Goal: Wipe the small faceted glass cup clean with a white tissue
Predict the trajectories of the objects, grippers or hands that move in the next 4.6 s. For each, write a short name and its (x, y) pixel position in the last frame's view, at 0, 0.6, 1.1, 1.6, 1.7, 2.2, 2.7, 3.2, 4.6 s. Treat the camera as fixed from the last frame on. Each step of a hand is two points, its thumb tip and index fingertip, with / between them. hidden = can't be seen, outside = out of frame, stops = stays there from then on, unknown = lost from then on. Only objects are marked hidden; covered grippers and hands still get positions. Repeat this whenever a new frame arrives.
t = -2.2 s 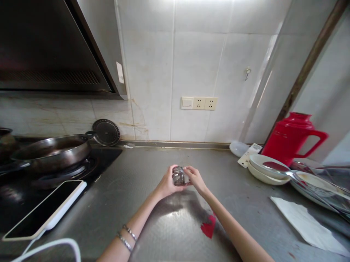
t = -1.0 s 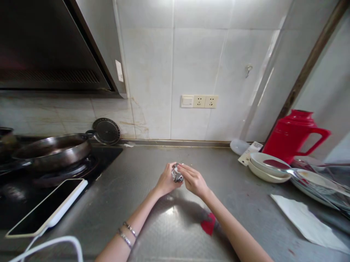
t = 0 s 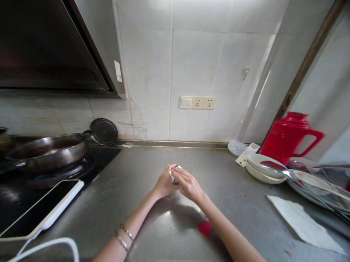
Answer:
small faceted glass cup: (174, 177) (176, 175) (177, 175) (177, 175) (176, 174) (177, 174) (176, 174) (176, 174) (171, 168)
small folded white tissue: (172, 173) (179, 167) (180, 166) (181, 166) (180, 166) (180, 168) (179, 168) (178, 168) (175, 170)
right hand: (181, 179)/(169, 173) (184, 171)/(177, 166) (184, 170)/(179, 166) (184, 169)/(179, 165) (184, 171)/(178, 166) (185, 173)/(177, 167) (184, 173)/(177, 167) (184, 173)/(175, 167) (182, 178)/(172, 172)

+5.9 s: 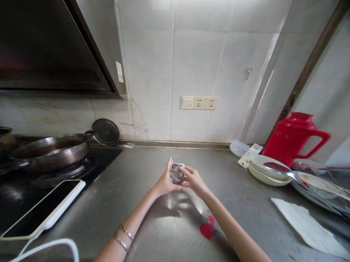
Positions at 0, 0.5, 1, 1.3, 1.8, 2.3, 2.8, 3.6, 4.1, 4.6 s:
small folded white tissue: (182, 165) (184, 167) (180, 167) (176, 172) (176, 172) (179, 171) (179, 169) (175, 171) (177, 172) (180, 170)
left hand: (184, 190)/(172, 158) (185, 185)/(179, 168) (182, 187)/(178, 167) (181, 188)/(177, 168) (182, 189)/(178, 168) (181, 190)/(180, 170) (182, 188)/(179, 168) (180, 183)/(173, 166) (183, 185)/(176, 168) (184, 188)/(178, 169)
right hand: (181, 168)/(177, 168) (184, 165)/(182, 168) (184, 170)/(178, 169) (181, 176)/(174, 175) (181, 178)/(173, 176) (184, 174)/(176, 172) (184, 174)/(176, 171) (182, 178)/(174, 172) (182, 176)/(176, 170) (184, 174)/(177, 169)

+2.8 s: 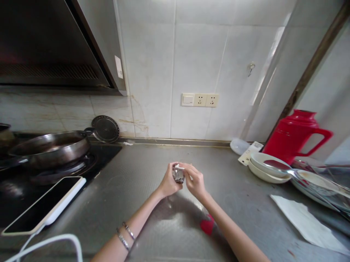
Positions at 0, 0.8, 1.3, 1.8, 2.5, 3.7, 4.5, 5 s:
small folded white tissue: (179, 167) (176, 169) (178, 169) (180, 167) (173, 175) (178, 169) (183, 164) (176, 170)
right hand: (185, 172)/(177, 168) (182, 175)/(175, 169) (183, 173)/(176, 167) (184, 171)/(178, 166) (180, 180)/(171, 174) (184, 174)/(176, 169) (188, 167)/(181, 162) (184, 178)/(173, 171)

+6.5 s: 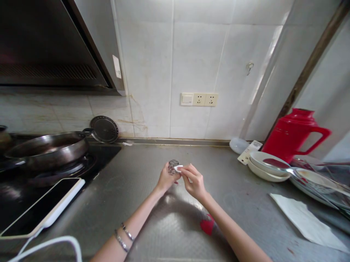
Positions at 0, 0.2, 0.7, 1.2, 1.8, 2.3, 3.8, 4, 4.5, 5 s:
small faceted glass cup: (173, 167) (172, 167) (176, 169) (177, 170) (177, 170) (179, 172) (177, 171) (179, 172) (179, 173) (176, 169)
small folded white tissue: (178, 168) (176, 171) (181, 161) (182, 160) (182, 162) (183, 161) (176, 169) (180, 164) (177, 167) (175, 171)
left hand: (182, 173)/(176, 166) (181, 173)/(174, 165) (183, 177)/(178, 164) (185, 185)/(172, 155) (184, 182)/(175, 159) (185, 183)/(178, 162) (185, 181)/(177, 163) (185, 181)/(178, 162) (186, 182)/(179, 163) (181, 178)/(174, 162)
right hand: (183, 174)/(176, 171) (182, 174)/(175, 173) (182, 165)/(179, 162) (181, 167)/(180, 161) (184, 162)/(180, 164) (188, 162)/(183, 163) (183, 174)/(175, 170) (187, 168)/(180, 166) (186, 171)/(178, 166) (182, 179)/(171, 174)

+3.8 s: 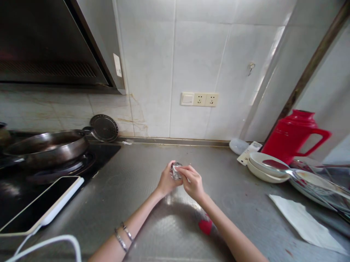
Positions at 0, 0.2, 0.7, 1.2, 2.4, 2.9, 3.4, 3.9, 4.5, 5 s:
small folded white tissue: (176, 169) (180, 164) (177, 167) (174, 171) (184, 160) (180, 160) (183, 161) (182, 162) (184, 160) (178, 166)
left hand: (184, 181)/(176, 163) (185, 181)/(177, 162) (186, 182)/(178, 163) (180, 178)/(174, 162) (183, 175)/(177, 162) (183, 177)/(175, 159) (184, 189)/(173, 156) (184, 183)/(175, 161) (184, 188)/(180, 164) (185, 187)/(180, 165)
right hand: (183, 174)/(175, 170) (186, 168)/(180, 166) (186, 171)/(177, 166) (181, 179)/(170, 174) (189, 164)/(184, 162) (180, 169)/(178, 160) (181, 166)/(180, 161) (183, 163)/(179, 164) (187, 164)/(183, 163) (181, 169)/(177, 166)

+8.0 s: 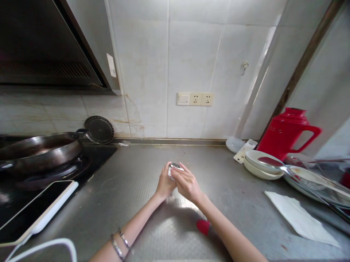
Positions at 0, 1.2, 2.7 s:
small folded white tissue: (171, 172) (178, 163) (171, 172)
right hand: (179, 177)/(169, 173) (184, 168)/(178, 164) (178, 178)/(169, 174)

